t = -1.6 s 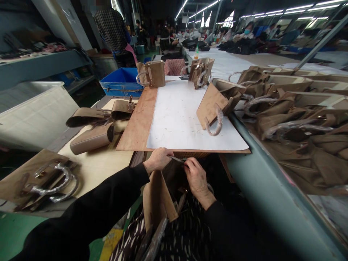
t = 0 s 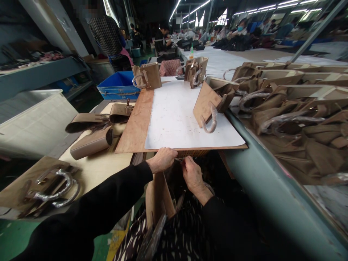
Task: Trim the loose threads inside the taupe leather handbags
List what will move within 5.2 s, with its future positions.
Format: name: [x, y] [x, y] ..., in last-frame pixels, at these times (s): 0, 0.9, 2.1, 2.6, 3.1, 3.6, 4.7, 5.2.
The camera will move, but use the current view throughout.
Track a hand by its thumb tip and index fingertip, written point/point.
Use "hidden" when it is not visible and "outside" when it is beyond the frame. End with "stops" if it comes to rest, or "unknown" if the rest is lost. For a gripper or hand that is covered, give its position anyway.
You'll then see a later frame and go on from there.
taupe leather handbag: [170, 188] [168, 190] [168, 194] [170, 194] [169, 194] [171, 192] [170, 195] [157, 179]
left hand: [172, 158]/[173, 160] [173, 161]/[176, 164] [184, 173]/[183, 172] [184, 172]/[182, 173] [186, 175]/[184, 174] [160, 170]/[163, 155] [165, 168]/[164, 171] [164, 157]/[163, 157]
right hand: [185, 164]/[182, 165] [180, 163]/[177, 163] [190, 172]/[187, 175] [193, 180]/[193, 178] [192, 177]/[191, 179] [190, 182]/[195, 190] [176, 172]/[173, 166] [176, 159]/[173, 161]

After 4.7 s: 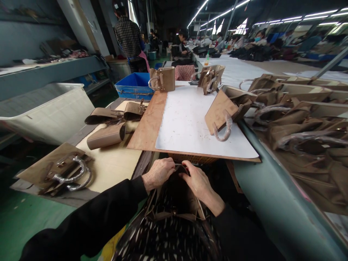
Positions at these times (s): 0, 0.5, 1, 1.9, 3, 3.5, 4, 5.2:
taupe leather handbag: [177, 197] [165, 179] [172, 203] [171, 198] [168, 190] [170, 193] [169, 194] [169, 191]
left hand: [174, 170]/[172, 173] [174, 158]/[174, 159] [181, 174]/[180, 176] [179, 169]/[181, 166] [165, 172]/[170, 168] [178, 173]/[180, 173] [179, 172]/[178, 174] [154, 170]/[158, 170]
right hand: [184, 175]/[182, 169] [186, 162]/[183, 163] unknown

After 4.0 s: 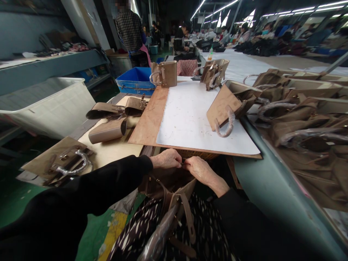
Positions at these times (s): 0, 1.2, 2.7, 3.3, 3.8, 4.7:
left hand: [179, 167]/[178, 168] [155, 164]/[159, 164] [165, 163]/[166, 165] [178, 166]/[177, 168] [174, 166]/[174, 169] [156, 160]/[160, 160]

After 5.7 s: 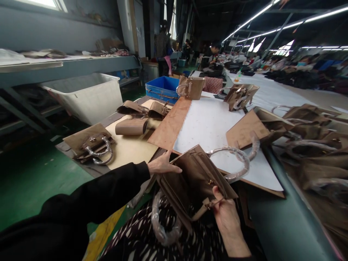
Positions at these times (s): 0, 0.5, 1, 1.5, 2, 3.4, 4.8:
taupe leather handbag: [193, 185] [192, 190] [184, 195] [182, 195] [181, 208] [189, 209] [189, 209]
left hand: [178, 173]/[177, 156] [164, 171]/[171, 168] [163, 167]/[166, 169] [163, 163]/[171, 166] [162, 169]/[170, 172] [188, 178]/[187, 178] [188, 176]/[188, 178]
right hand: [214, 186]/[212, 180] [216, 195]/[209, 189] unknown

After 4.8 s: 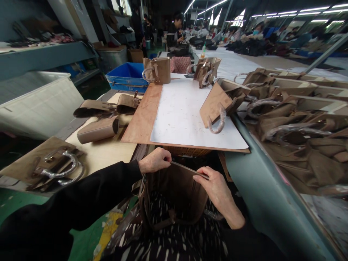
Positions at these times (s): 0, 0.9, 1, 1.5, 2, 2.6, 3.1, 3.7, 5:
left hand: [168, 164]/[168, 166] [168, 164]/[170, 167] [168, 164]/[170, 167] [168, 164]/[168, 166] [170, 165]/[172, 163] [174, 167]/[175, 168] [175, 167]/[175, 168] [171, 168]/[174, 155] [158, 160]/[162, 161]
right hand: [195, 175]/[195, 178] [185, 168]/[186, 174] [184, 167]/[185, 173] [180, 164]/[179, 168] [176, 165]/[174, 166] [204, 179]/[202, 186] [206, 181]/[206, 190] [180, 175]/[181, 178] [170, 165]/[165, 161]

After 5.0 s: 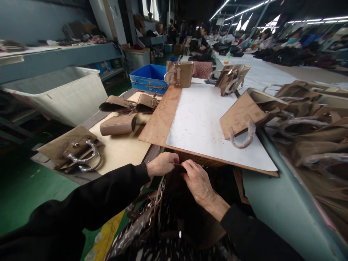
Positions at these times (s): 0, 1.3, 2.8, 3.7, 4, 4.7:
left hand: [174, 166]/[177, 167] [171, 178]/[175, 166] [174, 167]/[174, 171] [176, 169]/[179, 169] stops
right hand: [185, 173]/[181, 168] [181, 174]/[173, 174] [183, 171]/[180, 165] [181, 168]/[176, 167] [184, 169]/[180, 169] [185, 170]/[184, 173]

